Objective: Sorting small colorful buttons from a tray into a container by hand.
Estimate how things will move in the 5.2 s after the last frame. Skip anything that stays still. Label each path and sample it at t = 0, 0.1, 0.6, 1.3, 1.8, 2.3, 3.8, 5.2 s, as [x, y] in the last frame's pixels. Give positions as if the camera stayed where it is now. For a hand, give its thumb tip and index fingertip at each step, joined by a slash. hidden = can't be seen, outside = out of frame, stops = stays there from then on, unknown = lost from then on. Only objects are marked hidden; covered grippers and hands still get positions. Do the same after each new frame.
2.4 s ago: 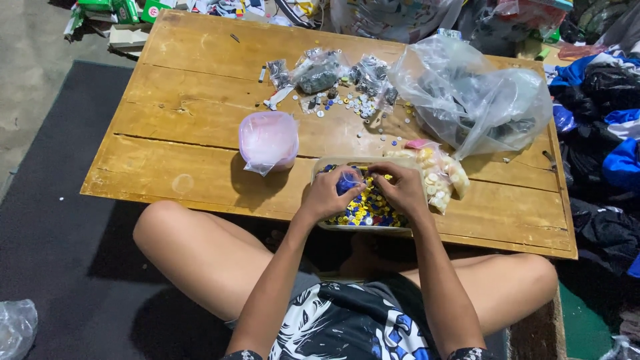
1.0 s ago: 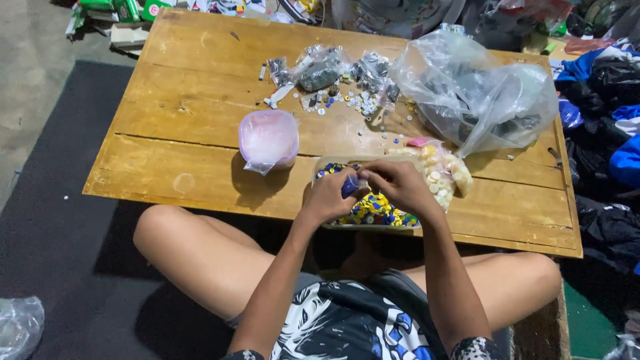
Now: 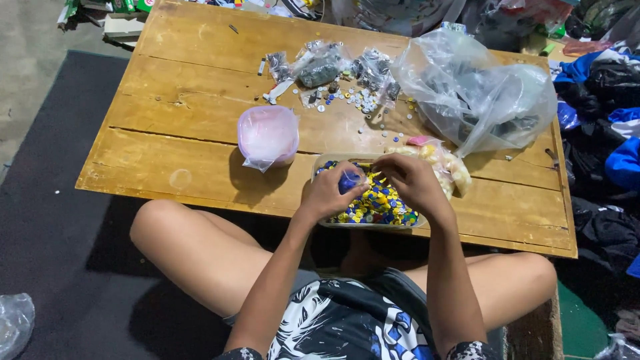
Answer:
left hand: [364, 190]/[359, 175] [364, 182]/[357, 169] [360, 174]/[353, 165] [355, 172]/[351, 160] [357, 174]/[353, 167] [357, 179]/[355, 171] [364, 187]/[355, 177] [359, 182]/[356, 171]
right hand: [385, 169]/[372, 159] [386, 169]/[380, 157] [370, 201]/[380, 179] [385, 173]/[374, 164] [373, 198]/[367, 185] [383, 180]/[375, 167] [363, 169]/[351, 159] [371, 183]/[367, 175]

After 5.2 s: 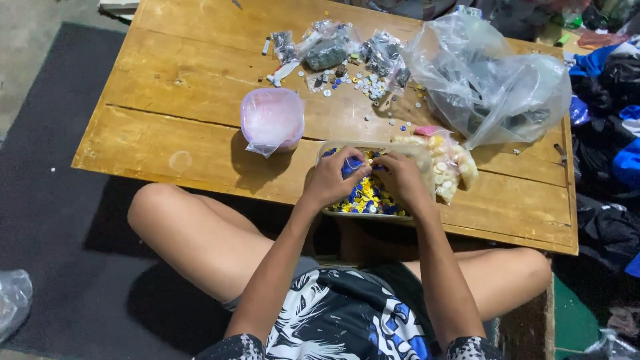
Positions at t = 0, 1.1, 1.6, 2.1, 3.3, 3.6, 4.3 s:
right hand: [376, 173]/[373, 163] [379, 165]/[377, 160] [381, 158]/[380, 154] [366, 162]/[360, 152] [375, 159]/[368, 147] [359, 182]/[361, 174] [391, 173]/[375, 152]

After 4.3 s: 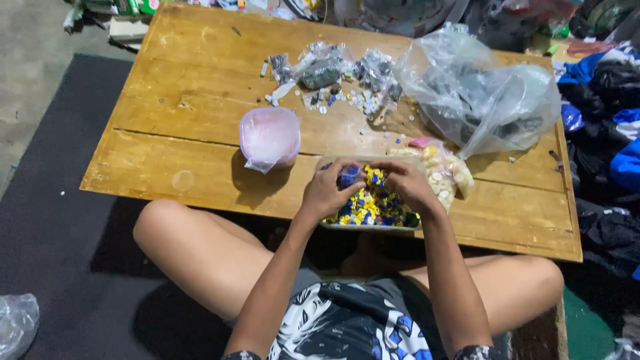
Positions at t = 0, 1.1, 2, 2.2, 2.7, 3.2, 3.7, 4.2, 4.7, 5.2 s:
small clear plastic bag of blue buttons: [349, 177] [343, 166] [346, 169] [347, 169] [353, 179] [349, 178] [341, 172] [339, 164] [341, 168] [345, 168]
left hand: [364, 184]/[359, 162] [350, 168]/[348, 154] [355, 173]/[354, 156] [355, 173]/[354, 156] [365, 185]/[365, 170] [362, 184]/[359, 175] [355, 167]/[350, 167] [345, 161]/[340, 155] [347, 160]/[348, 157] [353, 163]/[351, 160]
right hand: [388, 185]/[371, 165] [381, 175]/[374, 159] [386, 166]/[374, 157] [388, 165]/[378, 150] [372, 164]/[359, 152] [377, 166]/[358, 150] [357, 185]/[352, 173] [384, 184]/[379, 172] [352, 201]/[346, 195] [379, 180]/[373, 172]

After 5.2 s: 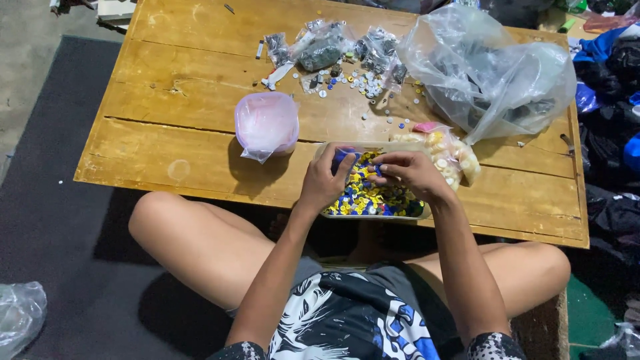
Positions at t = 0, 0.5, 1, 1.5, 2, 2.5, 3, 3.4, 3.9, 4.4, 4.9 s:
small clear plastic bag of blue buttons: [344, 158] [346, 160] [352, 168] [355, 168] [345, 163] [343, 156] [349, 163] [352, 172] [354, 169] [356, 171] [365, 168]
left hand: [352, 153]/[351, 149] [353, 155]/[352, 150] [368, 173]/[359, 158] [366, 173]/[361, 161] [363, 163]/[356, 151] [349, 155]/[348, 143] [365, 166]/[357, 157] [359, 180]/[362, 157] [366, 168]/[367, 159] [365, 167]/[371, 165] [370, 174]/[372, 159]
right hand: [380, 169]/[374, 161] [381, 165]/[373, 156] [377, 159]/[370, 145] [374, 158]/[355, 148] [384, 158]/[373, 154] [376, 174]/[372, 168] [387, 166]/[385, 151] [373, 161]/[362, 151] [366, 176]/[353, 159] [372, 174]/[367, 165] [381, 167]/[377, 162]

